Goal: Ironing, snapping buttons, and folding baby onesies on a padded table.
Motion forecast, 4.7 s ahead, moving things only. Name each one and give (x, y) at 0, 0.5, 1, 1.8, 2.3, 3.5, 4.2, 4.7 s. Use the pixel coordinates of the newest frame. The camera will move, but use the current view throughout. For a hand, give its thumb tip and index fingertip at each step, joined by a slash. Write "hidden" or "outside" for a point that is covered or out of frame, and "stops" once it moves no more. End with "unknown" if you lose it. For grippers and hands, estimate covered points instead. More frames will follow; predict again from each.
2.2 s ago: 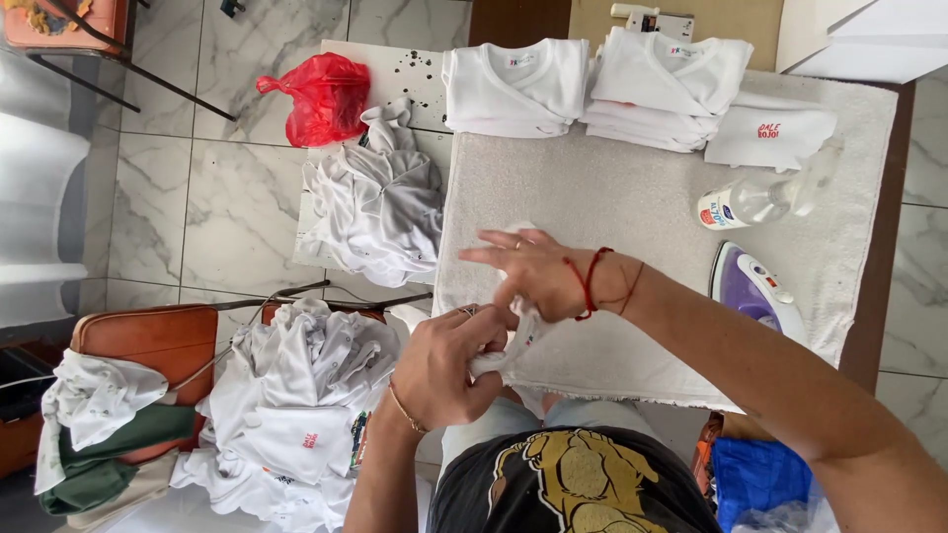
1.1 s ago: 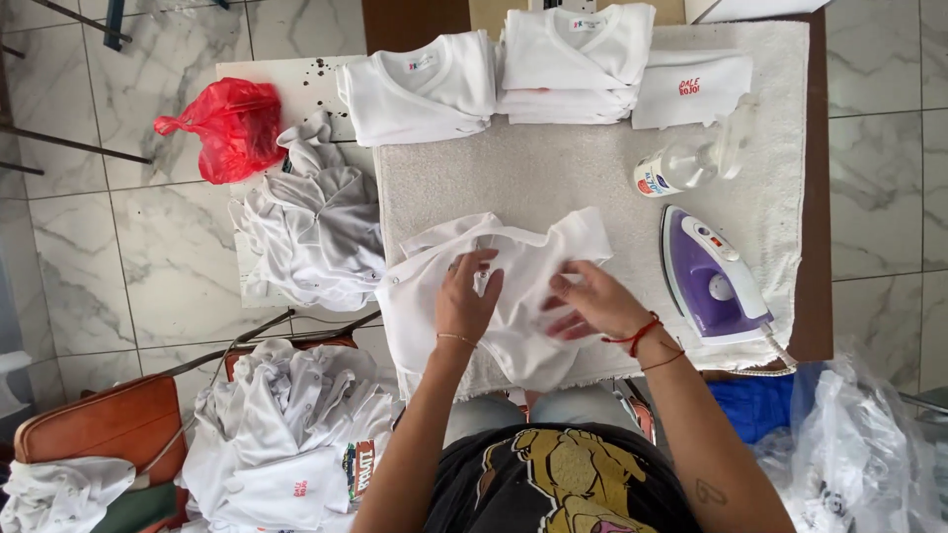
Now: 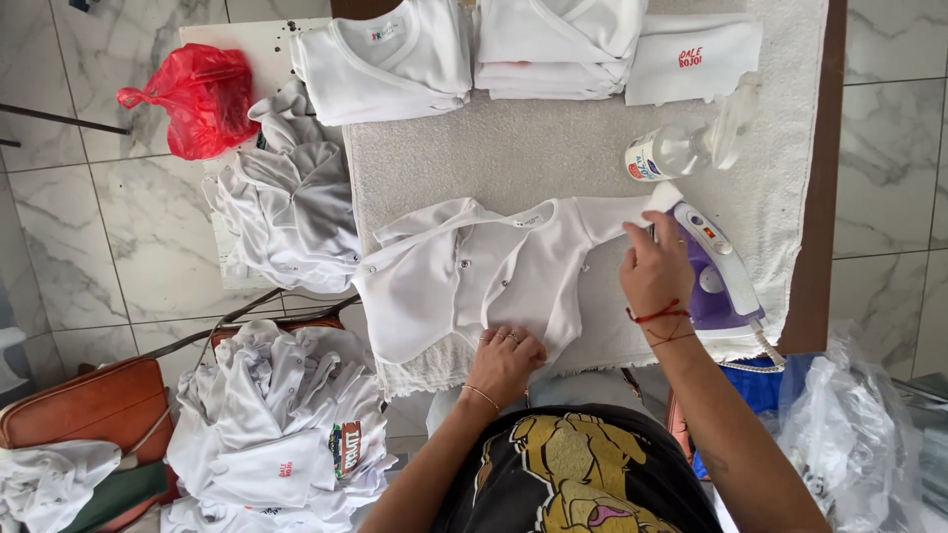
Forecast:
white baby onesie with teddy bear print: (496, 269) (498, 279) (493, 285) (494, 286) (489, 293) (467, 294) (508, 279) (513, 291)
left hand: (546, 358)/(537, 356) (475, 286)/(462, 278) (497, 361)/(487, 369) (502, 359)/(495, 374) (484, 338)/(471, 350) (365, 283)/(354, 274) (514, 339)/(507, 326) (463, 228)/(441, 200)
right hand: (639, 249)/(629, 229) (560, 341)/(576, 316) (596, 335)/(606, 333) (579, 343)/(583, 338) (551, 334)/(553, 332) (473, 267)/(469, 249) (577, 286)/(536, 303) (576, 285)/(577, 278)

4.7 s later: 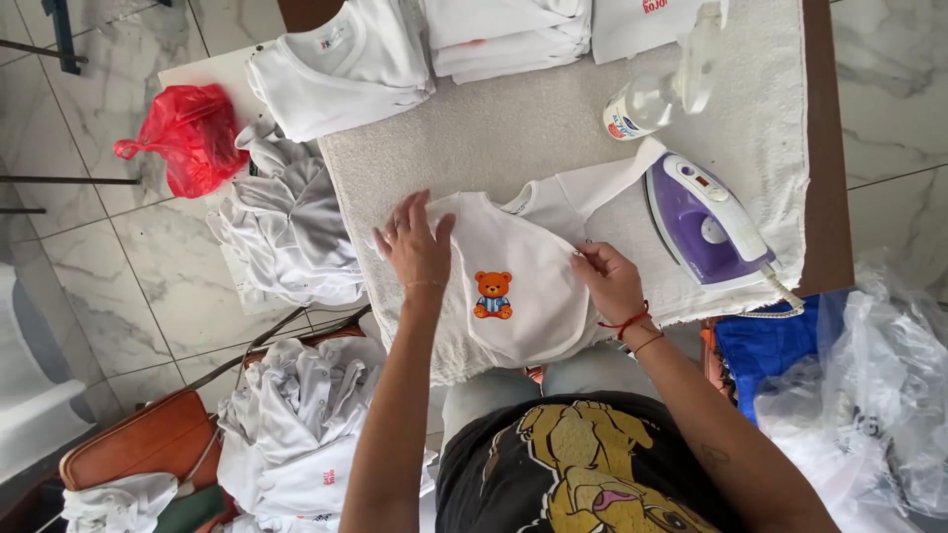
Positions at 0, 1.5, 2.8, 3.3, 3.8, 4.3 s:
white baby onesie with teddy bear print: (511, 274) (505, 258) (523, 352) (500, 264) (490, 262) (489, 266)
clear plastic spray bottle: (655, 98) (655, 98) (655, 98) (655, 98) (677, 184) (644, 305)
left hand: (451, 219)/(424, 195) (575, 244)/(571, 240) (490, 303)/(459, 324) (517, 194)/(527, 185) (594, 331)/(614, 315) (544, 318)/(548, 311)
right hand: (574, 258)/(575, 250) (590, 237)/(585, 232) (616, 336)/(607, 347) (652, 143)/(708, 119) (654, 164)/(655, 116) (628, 278)/(628, 273)

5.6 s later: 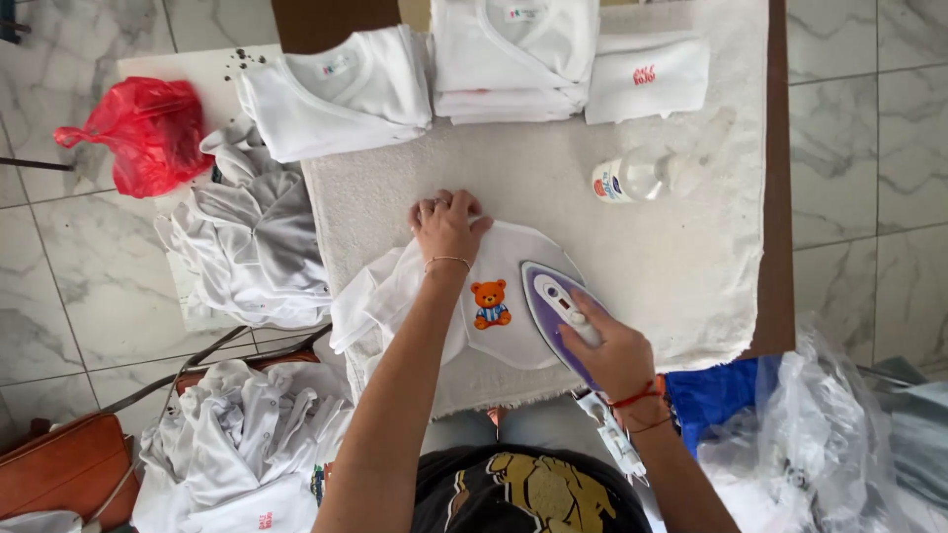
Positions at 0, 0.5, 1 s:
right hand: (563, 332)/(572, 296) (572, 330)/(593, 297) (579, 327)/(596, 292)

